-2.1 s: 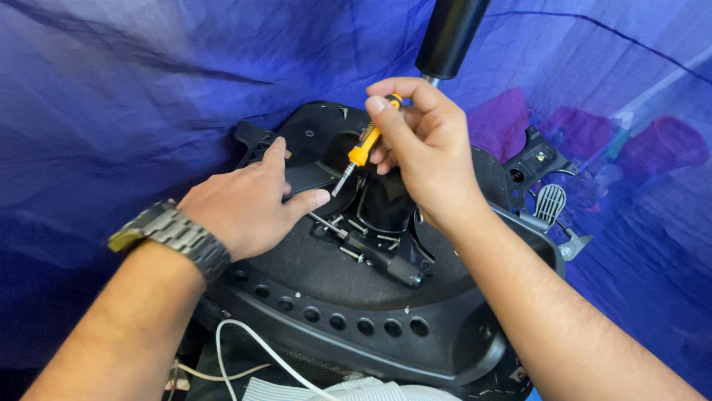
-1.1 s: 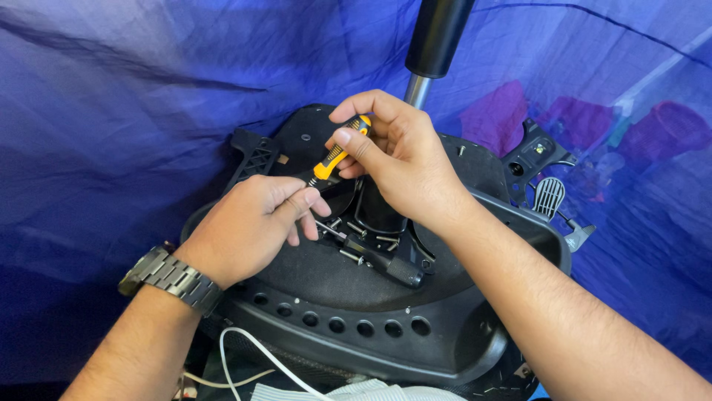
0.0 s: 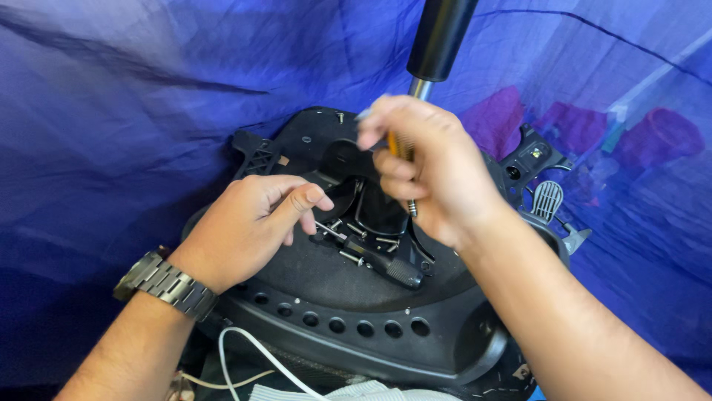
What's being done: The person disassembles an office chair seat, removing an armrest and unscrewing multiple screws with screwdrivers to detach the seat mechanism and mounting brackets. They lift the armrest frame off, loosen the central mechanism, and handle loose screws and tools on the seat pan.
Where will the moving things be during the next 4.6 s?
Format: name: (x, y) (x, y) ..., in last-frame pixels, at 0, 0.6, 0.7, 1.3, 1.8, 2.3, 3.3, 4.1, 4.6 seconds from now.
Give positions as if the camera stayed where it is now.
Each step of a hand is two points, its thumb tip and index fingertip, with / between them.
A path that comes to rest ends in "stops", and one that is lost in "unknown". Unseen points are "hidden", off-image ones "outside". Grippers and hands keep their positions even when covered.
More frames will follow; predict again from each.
yellow and black screwdriver: (398, 154) (445, 188) (448, 185) (406, 197) (383, 186) (378, 186) (367, 160) stops
small metal screwdriver bit: (363, 115) (468, 97) (476, 94) (359, 133) (326, 183) (326, 193) (323, 181) (318, 179) (314, 182)
left hand: (314, 191)/(327, 208) (325, 198)/(319, 221) (326, 200)/(318, 224) (334, 213)/(327, 184) (331, 212)/(337, 194) (318, 198)/(327, 208) (309, 187)/(326, 183) (306, 185)/(325, 192) (305, 191)/(321, 194)
right hand: (389, 116)/(374, 127) (458, 108)/(470, 122) (463, 104)/(474, 121) (376, 144)/(364, 144) (345, 183)/(335, 185) (339, 193)/(332, 184) (384, 139)/(368, 132) (379, 138)/(366, 135) (359, 159)/(359, 107)

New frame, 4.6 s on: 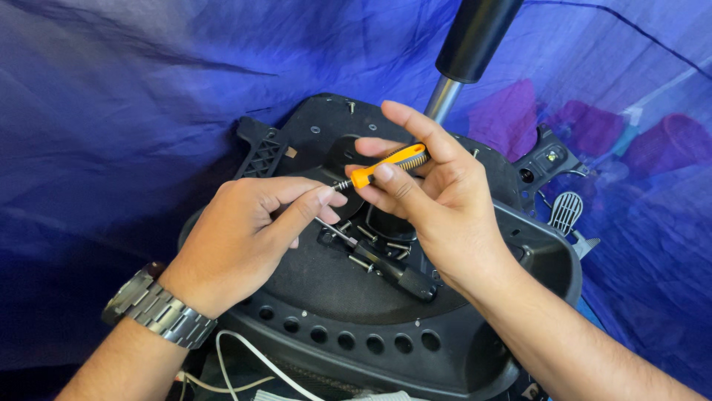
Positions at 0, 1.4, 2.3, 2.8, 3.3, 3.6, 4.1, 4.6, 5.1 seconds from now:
yellow and black screwdriver: (385, 167) (304, 160) (295, 167) (291, 168) (289, 173) (285, 176) (286, 175) (348, 127) (341, 138)
small metal screwdriver bit: (332, 188) (275, 193) (271, 199) (268, 200) hidden hidden hidden hidden (297, 166)
left hand: (321, 197)/(336, 200) (257, 214)/(255, 171) (248, 209)/(257, 196) (248, 209)/(258, 201) (248, 210)/(261, 203) (245, 208)/(260, 200) (245, 210)/(260, 199) (244, 213)/(261, 189) (253, 186)/(270, 145)
right hand: (384, 169)/(387, 110) (286, 157)/(294, 147) (273, 165)/(284, 147) (270, 165)/(287, 152) (276, 164)/(276, 139) (278, 167)/(270, 120) (268, 152)/(265, 108) (331, 109)/(332, 110) (349, 120)/(343, 103)

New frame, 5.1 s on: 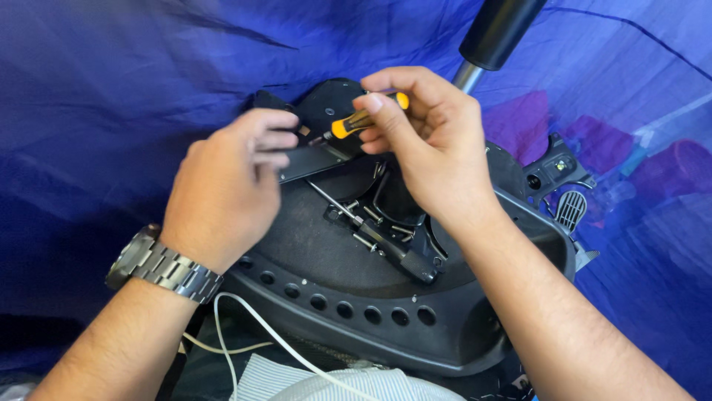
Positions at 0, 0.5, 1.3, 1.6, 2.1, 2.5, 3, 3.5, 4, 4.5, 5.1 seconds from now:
yellow and black screwdriver: (363, 117) (376, 159) (405, 147) (389, 179) (357, 183) (363, 180) (380, 164) (376, 171) (369, 176) (369, 176) (365, 162)
small metal screwdriver bit: (316, 141) (324, 171) (326, 176) (331, 184) (321, 195) (324, 195) (330, 174) (331, 176) (324, 176) (322, 173) (317, 160)
left hand: (269, 159)/(289, 120) (329, 175)/(332, 181) (324, 184)/(324, 177) (326, 194)/(336, 177) (321, 192)/(324, 195) (323, 188)/(325, 193) (324, 174)/(331, 172) (321, 177)/(331, 175) (314, 170)/(317, 149) (317, 171)/(328, 163) (279, 182)/(278, 116)
right hand: (373, 98)/(366, 82) (378, 153)/(384, 143) (412, 139)/(400, 120) (354, 185)/(362, 157) (334, 214)/(328, 176) (331, 205)/(332, 181) (370, 165)/(365, 152) (364, 176)/(360, 158) (359, 183)/(350, 158) (357, 179)/(349, 165) (359, 166)/(365, 150)

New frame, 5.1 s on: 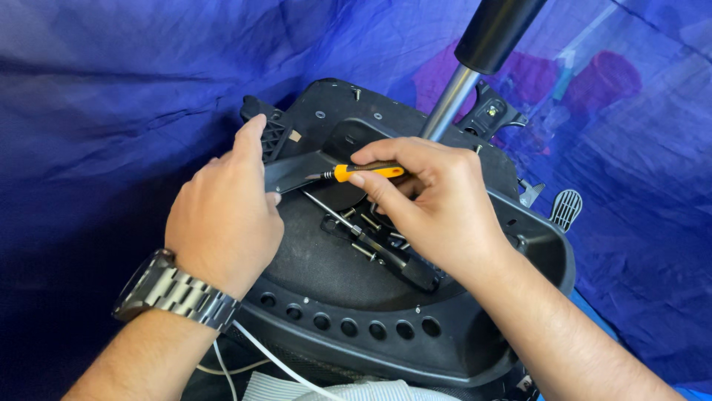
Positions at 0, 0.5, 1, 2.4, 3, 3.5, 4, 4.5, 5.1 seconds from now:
yellow and black screwdriver: (365, 172) (304, 175) (288, 178) (418, 163) (485, 186) (522, 192) (480, 206) (456, 223) (463, 211)
small metal screwdriver bit: (313, 177) (261, 195) (239, 202) (369, 182) (429, 189) (479, 164) (472, 179) (434, 204) (439, 191)
black plastic armrest frame with holes: (368, 319) (368, 319) (368, 319) (367, 308) (368, 306) (367, 305) stops
left hand: (267, 201)/(253, 128) (211, 185)/(215, 103) (205, 166)/(192, 98) (314, 228)/(304, 197) (369, 294)/(379, 196) (344, 370)/(362, 304) (339, 359)/(342, 281) (329, 375)/(325, 307) (365, 356)/(334, 326)
right hand: (360, 178)/(362, 158) (302, 179)/(288, 166) (284, 184)/(266, 170) (424, 167)/(411, 159) (459, 181)/(464, 162) (497, 174)/(486, 185) (494, 187)/(475, 216) (460, 208)/(443, 242) (469, 202)/(448, 229)

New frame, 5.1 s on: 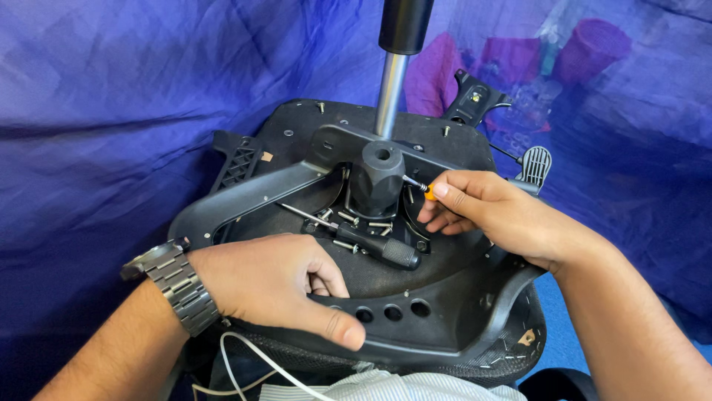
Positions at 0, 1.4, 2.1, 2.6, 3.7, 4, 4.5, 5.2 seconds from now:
yellow and black screwdriver: (437, 195) (450, 195) (454, 219) hidden (428, 214) (429, 216) (433, 215) (437, 194)
small metal screwdriver bit: (411, 180) hidden (428, 179) hidden (405, 202) (408, 203) (412, 192) (419, 176)
left hand: (351, 345)/(330, 326) (366, 349)/(369, 302) (368, 374)/(360, 318) (369, 371)/(368, 315) (365, 279)/(337, 201) (357, 247)/(329, 195) (393, 210)/(379, 150) (393, 205)/(369, 156)
right hand: (439, 185)/(428, 215) (448, 168)/(436, 175) (430, 193)/(416, 201) (420, 210)/(413, 223) (392, 235)/(391, 141) (390, 240)/(391, 146) (395, 239)/(389, 145) (403, 210)/(382, 159)

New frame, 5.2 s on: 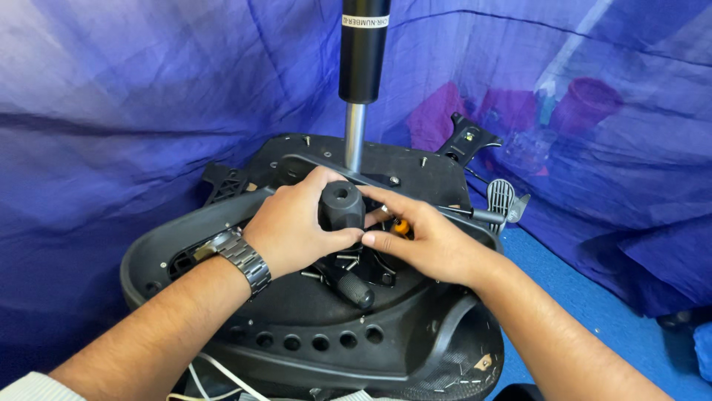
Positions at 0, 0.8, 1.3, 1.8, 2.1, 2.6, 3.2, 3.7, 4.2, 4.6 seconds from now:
yellow and black screwdriver: (400, 227) (372, 243) (365, 225) (358, 224) (355, 220) (358, 220) (352, 225) (346, 254) (350, 264) (350, 264)
small metal screwdriver bit: (385, 209) (401, 191) (409, 187) (404, 195) (402, 201) (406, 201) hidden hidden (388, 278) (388, 278)
left hand: (358, 235)/(341, 188) (363, 216)/(363, 178) (368, 246)/(371, 190) (369, 243)/(378, 194) (363, 236)/(375, 198) (365, 236)/(373, 201) (360, 241)/(365, 191) (348, 292)/(372, 188) (331, 254)/(373, 185) (350, 238)/(338, 171)
right hand: (366, 241)/(352, 192) (378, 221)/(378, 191) (383, 198)/(391, 194) (387, 201)/(390, 205) (416, 156)/(412, 164) (412, 145)/(405, 154) (387, 205)/(380, 198) (374, 249)/(377, 245) (387, 236)/(386, 228) (413, 237)/(423, 201)

